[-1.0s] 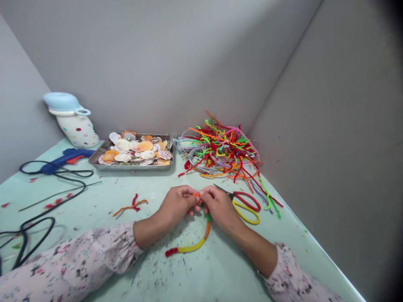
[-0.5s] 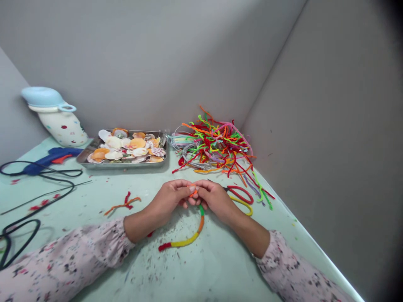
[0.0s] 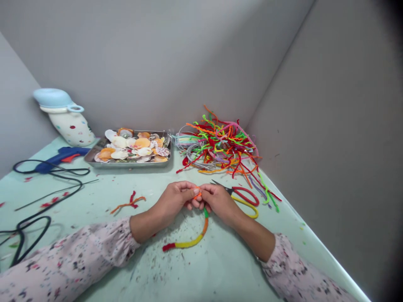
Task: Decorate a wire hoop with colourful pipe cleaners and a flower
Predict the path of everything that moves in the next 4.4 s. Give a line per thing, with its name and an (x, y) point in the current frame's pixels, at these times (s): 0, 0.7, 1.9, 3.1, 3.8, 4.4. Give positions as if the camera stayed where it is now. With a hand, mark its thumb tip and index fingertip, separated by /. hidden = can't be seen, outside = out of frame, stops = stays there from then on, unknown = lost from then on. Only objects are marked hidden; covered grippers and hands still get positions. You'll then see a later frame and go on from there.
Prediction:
right hand: (198, 192)/(196, 198) (201, 188)/(200, 192) (303, 237)/(301, 242) (205, 188)/(203, 189) stops

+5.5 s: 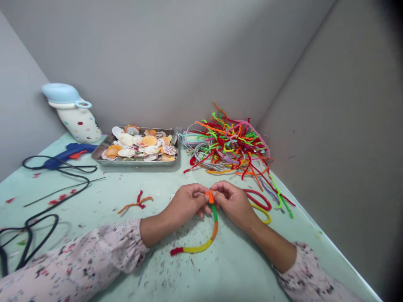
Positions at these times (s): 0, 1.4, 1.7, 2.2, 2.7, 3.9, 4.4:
orange pipe cleaner flower: (210, 197) (211, 198) (210, 192) (208, 190) (209, 191) (208, 190) (204, 185)
left hand: (211, 199)/(214, 196) (210, 201)/(213, 200) (210, 193)/(210, 192) (210, 193)/(209, 190) (211, 194)/(209, 190) (210, 194)/(209, 189) (209, 197)/(205, 183)
right hand: (213, 193)/(212, 192) (215, 197)/(213, 193) (243, 176)/(240, 178) (254, 179)/(249, 178) (256, 176)/(253, 175) (218, 189)/(218, 195) (214, 197)/(211, 195)

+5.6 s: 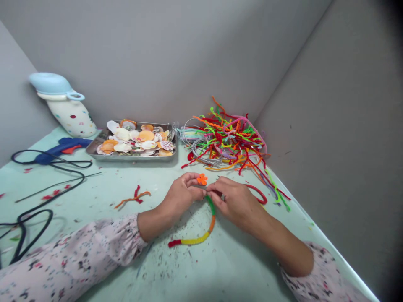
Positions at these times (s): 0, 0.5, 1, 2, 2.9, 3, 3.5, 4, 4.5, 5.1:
orange pipe cleaner flower: (201, 180) (205, 181) (205, 184) (206, 185) stops
left hand: (206, 194)/(202, 178) (209, 195)/(205, 180) (210, 190)/(207, 183) (210, 191)/(207, 184) (208, 193)/(209, 188) stops
right hand: (213, 194)/(207, 193) (216, 186)/(212, 187) (215, 187)/(212, 188) (213, 186)/(211, 188) (213, 190)/(212, 193) stops

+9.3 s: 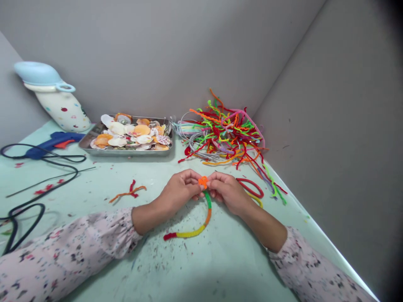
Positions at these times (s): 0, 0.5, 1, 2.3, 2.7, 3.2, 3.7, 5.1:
right hand: (208, 184)/(209, 186) (208, 184)/(206, 185) (208, 184)/(210, 186) (209, 185)/(209, 187) (208, 185)/(209, 188) (207, 183)/(206, 181) (210, 188)/(208, 188) (246, 163)/(243, 163)

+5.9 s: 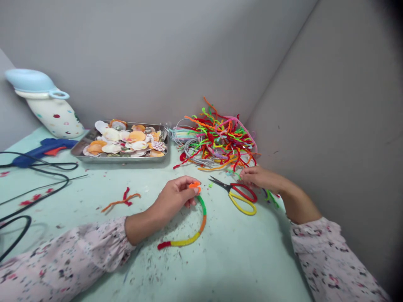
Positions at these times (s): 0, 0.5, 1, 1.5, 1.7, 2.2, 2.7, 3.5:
orange pipe cleaner flower: (195, 186) (193, 179) (192, 174) (194, 178) (190, 174) (178, 160) (180, 164) (188, 174)
short green pipe cleaner piece: (269, 195) (214, 181) (205, 184) (201, 188) (200, 184) (186, 171) (185, 170) (197, 184)
left hand: (201, 189)/(200, 188) (198, 188)/(194, 177) (197, 186)/(192, 170) (199, 189)/(195, 176) (196, 182)/(190, 170) (184, 168)/(179, 157) (187, 170)/(181, 162) (197, 186)/(189, 172)
right hand: (242, 178)/(244, 182) (228, 184)/(226, 188) (218, 194)/(215, 197) (212, 187)/(208, 191) (210, 159)/(206, 161) (206, 154)/(204, 156) (207, 149)/(205, 153) (200, 184)/(197, 186)

